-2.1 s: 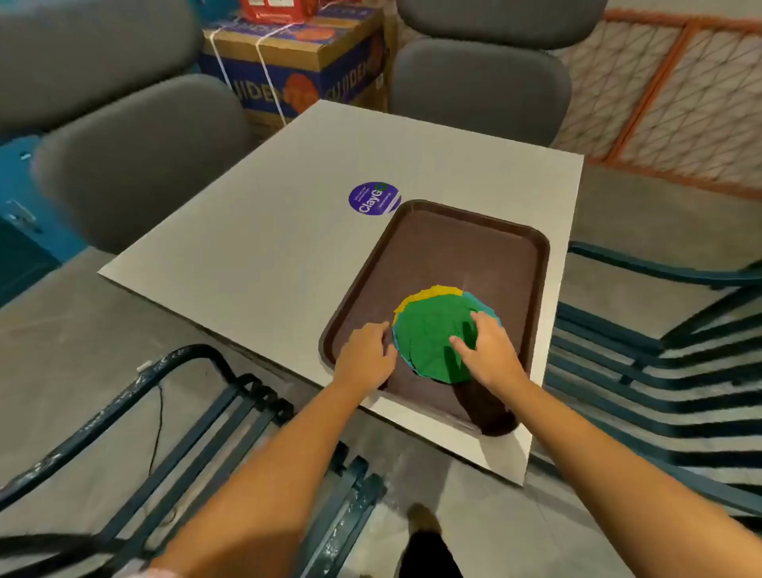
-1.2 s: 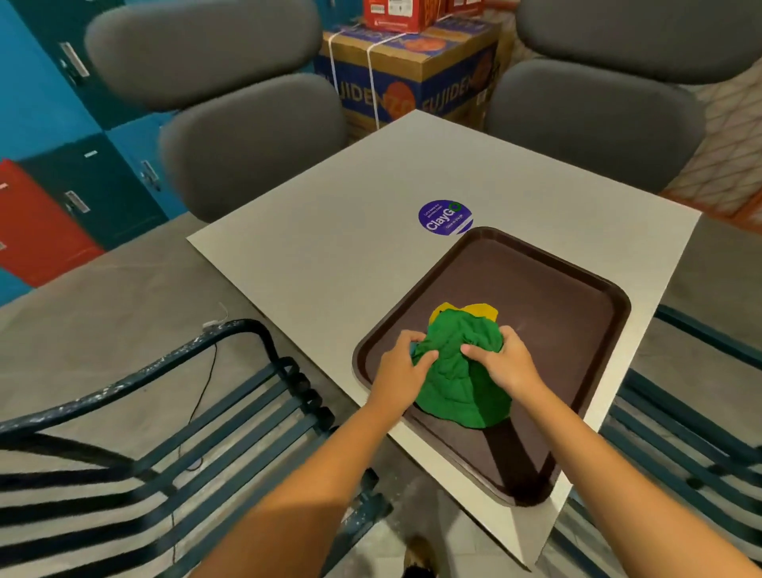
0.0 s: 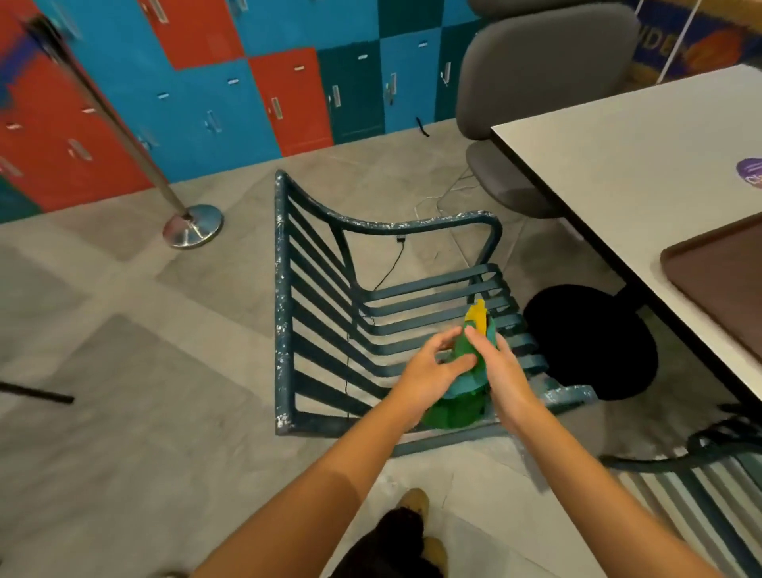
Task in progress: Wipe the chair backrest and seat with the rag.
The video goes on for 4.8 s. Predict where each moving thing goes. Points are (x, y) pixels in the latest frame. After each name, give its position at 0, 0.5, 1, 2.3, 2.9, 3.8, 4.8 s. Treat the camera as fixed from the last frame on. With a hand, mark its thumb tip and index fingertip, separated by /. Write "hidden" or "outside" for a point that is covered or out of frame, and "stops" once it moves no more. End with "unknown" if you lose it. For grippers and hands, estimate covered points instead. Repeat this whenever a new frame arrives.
green, yellow and blue rag: (467, 374) (397, 435) (344, 468) (327, 480) (307, 487) (339, 485) (371, 480)
left hand: (477, 355)/(467, 328) (386, 427)/(388, 395) (286, 450)/(282, 434) (292, 436)/(294, 410) (291, 438)/(296, 410) (293, 435)/(296, 409) (311, 426)/(302, 417)
right hand: (462, 326)/(459, 326) (403, 391)/(392, 392) (328, 402)/(338, 395) (319, 421)/(313, 401) (304, 426)/(298, 401) (332, 430)/(332, 412) (363, 422)/(361, 405)

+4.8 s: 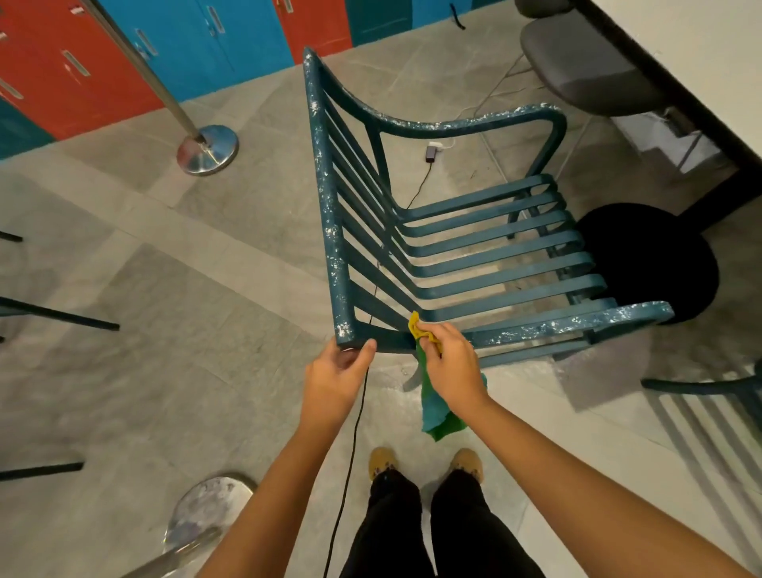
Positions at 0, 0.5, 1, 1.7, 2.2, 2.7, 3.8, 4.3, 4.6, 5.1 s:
green, yellow and blue rag: (433, 393) (429, 399) (418, 393) (434, 401) (409, 399) (462, 401) (436, 397) (477, 394) (452, 399) (512, 387)
left hand: (373, 337)/(359, 330) (371, 336)/(360, 328) (381, 338)/(377, 340) (381, 339)/(372, 341) (380, 342)/(371, 339) (382, 341)/(372, 340) (383, 343)/(372, 337) (382, 340)/(371, 341) (396, 361)/(391, 363) (465, 330)/(449, 313)
right hand: (423, 336)/(418, 319) (422, 347)/(422, 329) (412, 339)/(409, 323) (422, 348)/(414, 322) (404, 366)/(397, 329) (449, 351)/(445, 318) (438, 343)/(434, 328) (474, 343)/(468, 329) (444, 367)/(433, 337) (487, 353)/(468, 325)

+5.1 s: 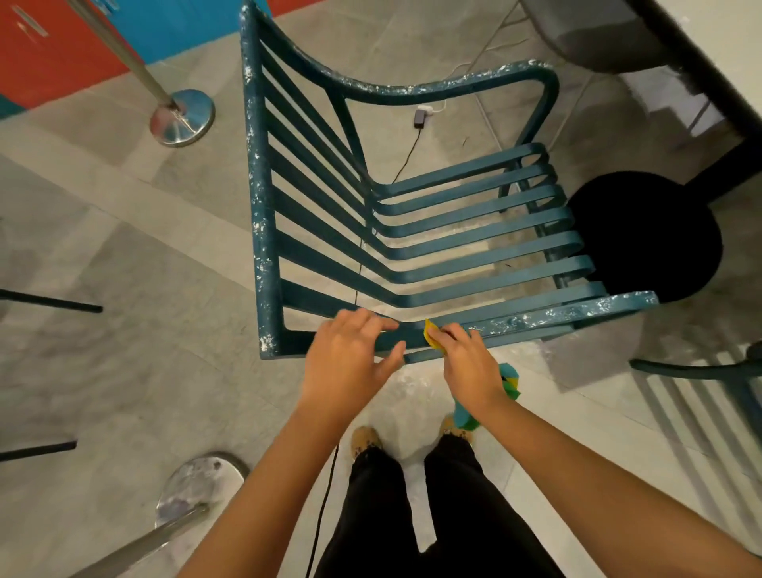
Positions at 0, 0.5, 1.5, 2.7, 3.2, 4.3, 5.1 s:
green, yellow and blue rag: (474, 387) (431, 389) (463, 397) (489, 376) (432, 394) (497, 381) (502, 378)
left hand: (410, 338)/(398, 316) (370, 337)/(357, 322) (365, 345)/(357, 318) (397, 341)/(383, 323) stops
right hand: (450, 351)/(431, 320) (400, 336)/(390, 312) (450, 353)/(441, 319) (452, 338)/(440, 316) (421, 387)/(414, 345) (467, 369)/(449, 329) (481, 348)/(472, 310)

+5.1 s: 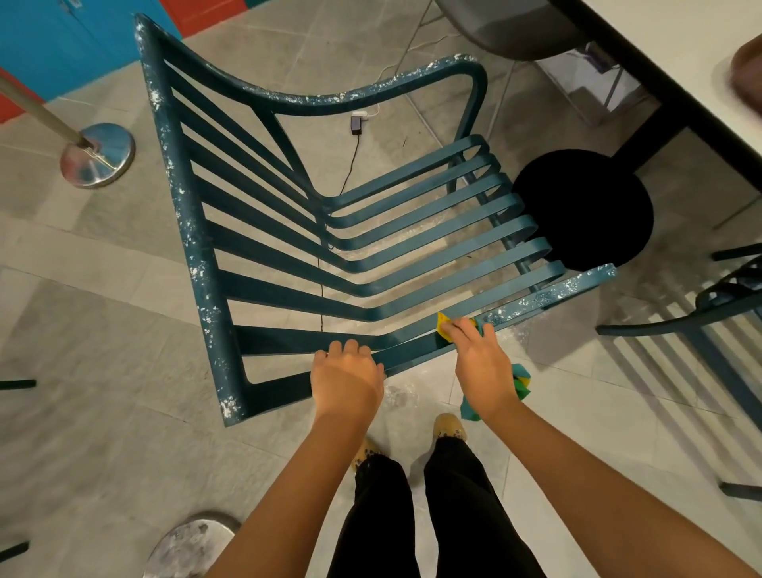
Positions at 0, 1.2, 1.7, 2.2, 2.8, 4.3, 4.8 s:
green, yellow and blue rag: (491, 379) (480, 384) (480, 381) (535, 358) (541, 350) (526, 343) (506, 358)
left hand: (379, 360)/(357, 344) (410, 347)/(395, 327) (409, 348)/(394, 328) (413, 345)/(401, 326) (441, 343)/(428, 319) (425, 349)/(421, 324) (430, 347)/(422, 324)
right hand: (464, 353)/(447, 315) (464, 406)/(439, 347) (455, 383)/(435, 333) (514, 338)/(496, 298) (519, 336)/(498, 300) (505, 358)/(493, 317) (472, 357)/(470, 316)

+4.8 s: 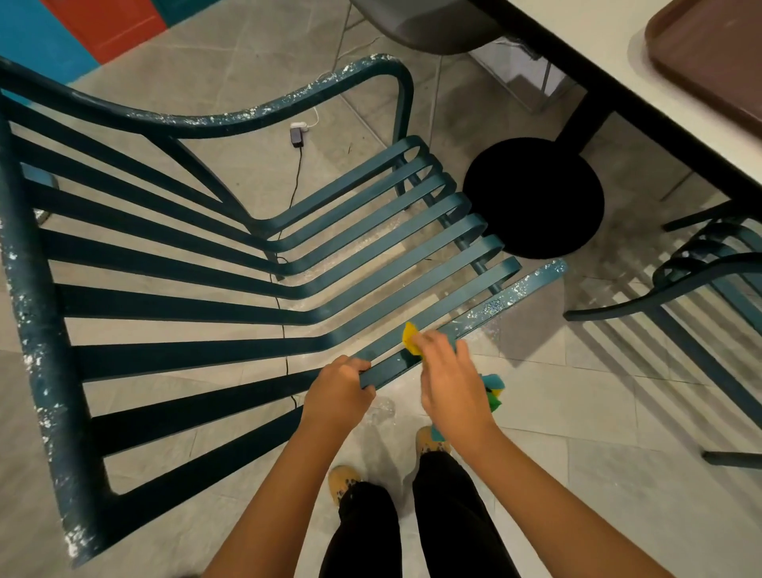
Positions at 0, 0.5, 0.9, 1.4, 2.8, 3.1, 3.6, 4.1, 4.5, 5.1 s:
green, yellow and blue rag: (458, 381) (495, 357) (484, 360) (519, 342) (546, 326) (506, 343) (546, 326) (540, 321) (490, 349) (512, 328)
left hand: (374, 381)/(365, 354) (374, 381)/(364, 356) (414, 360)/(398, 336) (415, 357)/(401, 338) (421, 349)/(412, 333) (419, 348)/(412, 334) (452, 334)/(440, 313) stops
right hand: (424, 385)/(415, 340) (476, 391)/(454, 342) (469, 396)/(444, 343) (499, 334)/(489, 286) (512, 319)/(497, 279) (478, 361)/(458, 312) (533, 318)/(508, 272) (524, 329)/(496, 284) (501, 381)/(480, 325) (527, 351)/(509, 309)

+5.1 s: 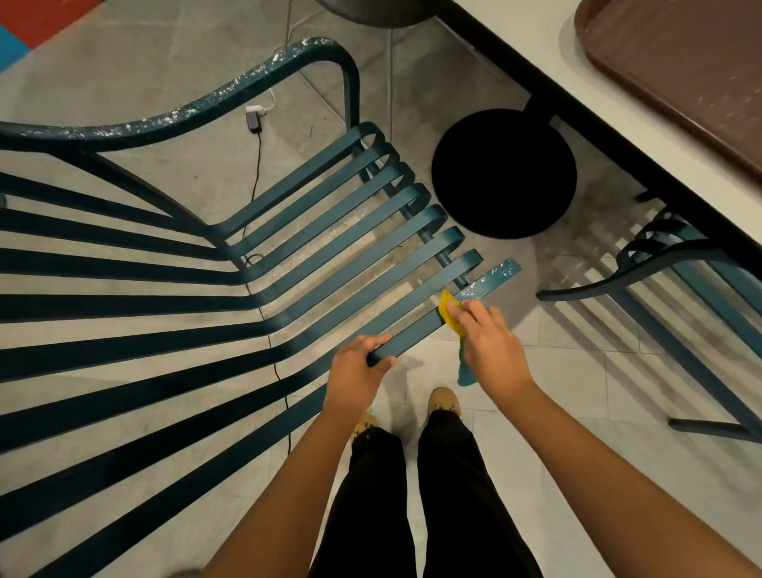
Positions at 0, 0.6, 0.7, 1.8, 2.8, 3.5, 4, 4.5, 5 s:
green, yellow and blue rag: (461, 336) (440, 349) (441, 347) (486, 337) (446, 367) (472, 338) (429, 345) (476, 312) (493, 319)
left hand: (395, 354)/(387, 329) (383, 355)/(376, 339) (383, 356)/(374, 340) (380, 352)/(374, 338) (428, 343)/(431, 346) (478, 382)/(463, 319) (391, 358)/(382, 334) (393, 357)/(384, 332) (413, 343)/(406, 318)
right hand: (477, 359)/(458, 317) (419, 355)/(404, 321) (416, 372)/(401, 335) (454, 325)/(427, 299) (451, 372)/(462, 348) (459, 324)/(454, 325) (432, 376)/(412, 322) (476, 323)/(462, 285) (484, 335)/(461, 294)

